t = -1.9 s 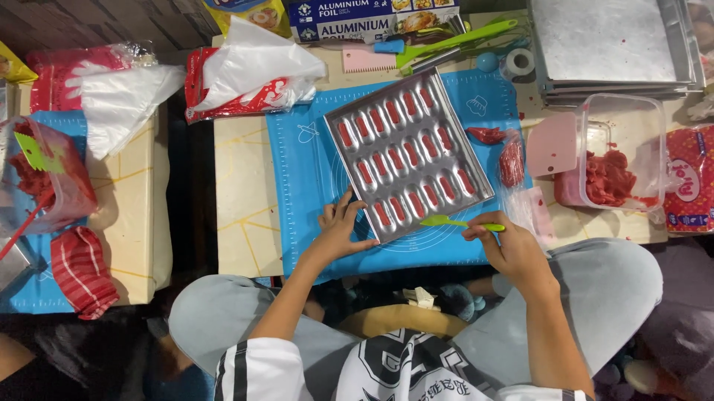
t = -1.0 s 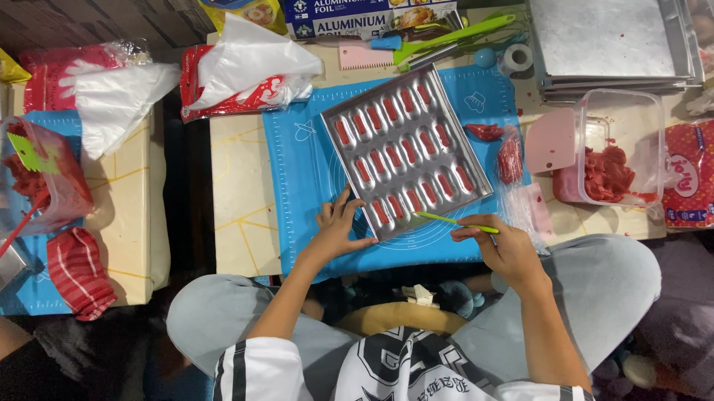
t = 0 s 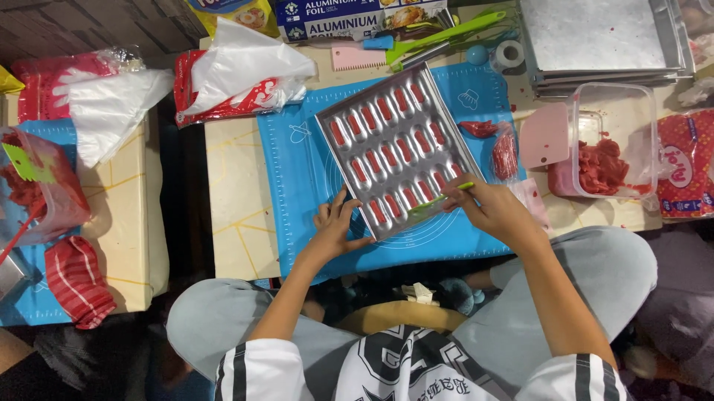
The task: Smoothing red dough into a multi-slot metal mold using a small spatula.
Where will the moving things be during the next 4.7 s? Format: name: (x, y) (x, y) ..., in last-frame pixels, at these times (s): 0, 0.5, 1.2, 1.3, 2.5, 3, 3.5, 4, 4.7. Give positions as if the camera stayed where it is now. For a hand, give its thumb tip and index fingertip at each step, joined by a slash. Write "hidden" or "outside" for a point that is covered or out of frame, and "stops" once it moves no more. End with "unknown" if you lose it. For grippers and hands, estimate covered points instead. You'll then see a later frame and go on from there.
green silicone spatula: (440, 199) (438, 189) (458, 177) (469, 172) (500, 157) (499, 145) (515, 164) (468, 184) (476, 171)
right hand: (453, 191)/(447, 191) (449, 180)/(443, 182) (489, 144)/(471, 157) (504, 141)/(483, 153) (506, 164)/(506, 159) (507, 167)/(501, 159) (547, 163)/(535, 161) (489, 176)/(479, 177) (520, 144)/(505, 151)

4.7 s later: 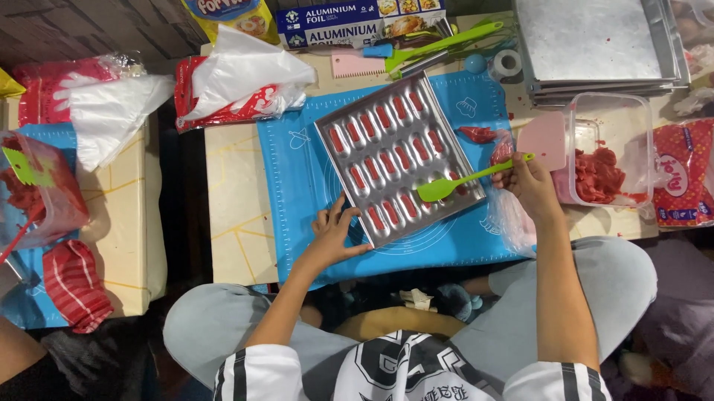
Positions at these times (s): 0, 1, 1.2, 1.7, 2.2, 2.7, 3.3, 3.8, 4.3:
green silicone spatula: (474, 176) (475, 181) (475, 181) (483, 193) (490, 183) (497, 176) (497, 175) (518, 178) (510, 174)
right hand: (518, 150)/(502, 157) (517, 151)/(500, 159) (520, 152)/(506, 159) (519, 173)/(501, 181) (510, 175)/(499, 180) (539, 159)/(519, 166) (550, 154)/(530, 159) (550, 165)/(539, 168) (539, 167)/(527, 168)

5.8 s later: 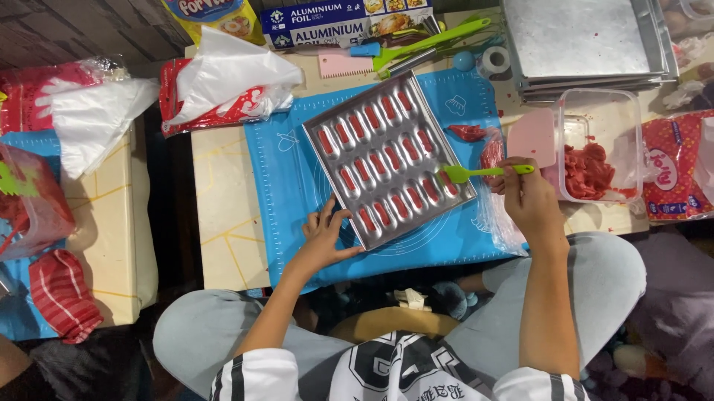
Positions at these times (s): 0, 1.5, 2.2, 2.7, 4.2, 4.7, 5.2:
green silicone spatula: (486, 172) (480, 174) (466, 175) (472, 175) (570, 197) (548, 188) (564, 203)
multi-slot metal mold tray with red dough: (389, 159) (395, 172) (395, 173) (395, 173) (374, 180) (242, 206) (251, 199)
left hand: (365, 248)/(350, 219) (353, 232)/(347, 233) (347, 232)/(344, 232) (346, 232)/(345, 232) (307, 217)/(312, 195) (179, 250)/(191, 234) (203, 252)/(204, 258)
right hand: (513, 170)/(503, 167) (503, 181)/(496, 172) (490, 183)/(479, 178) (501, 179)/(489, 172) (656, 205)/(626, 199) (628, 191)/(603, 189) (653, 208)/(624, 199)

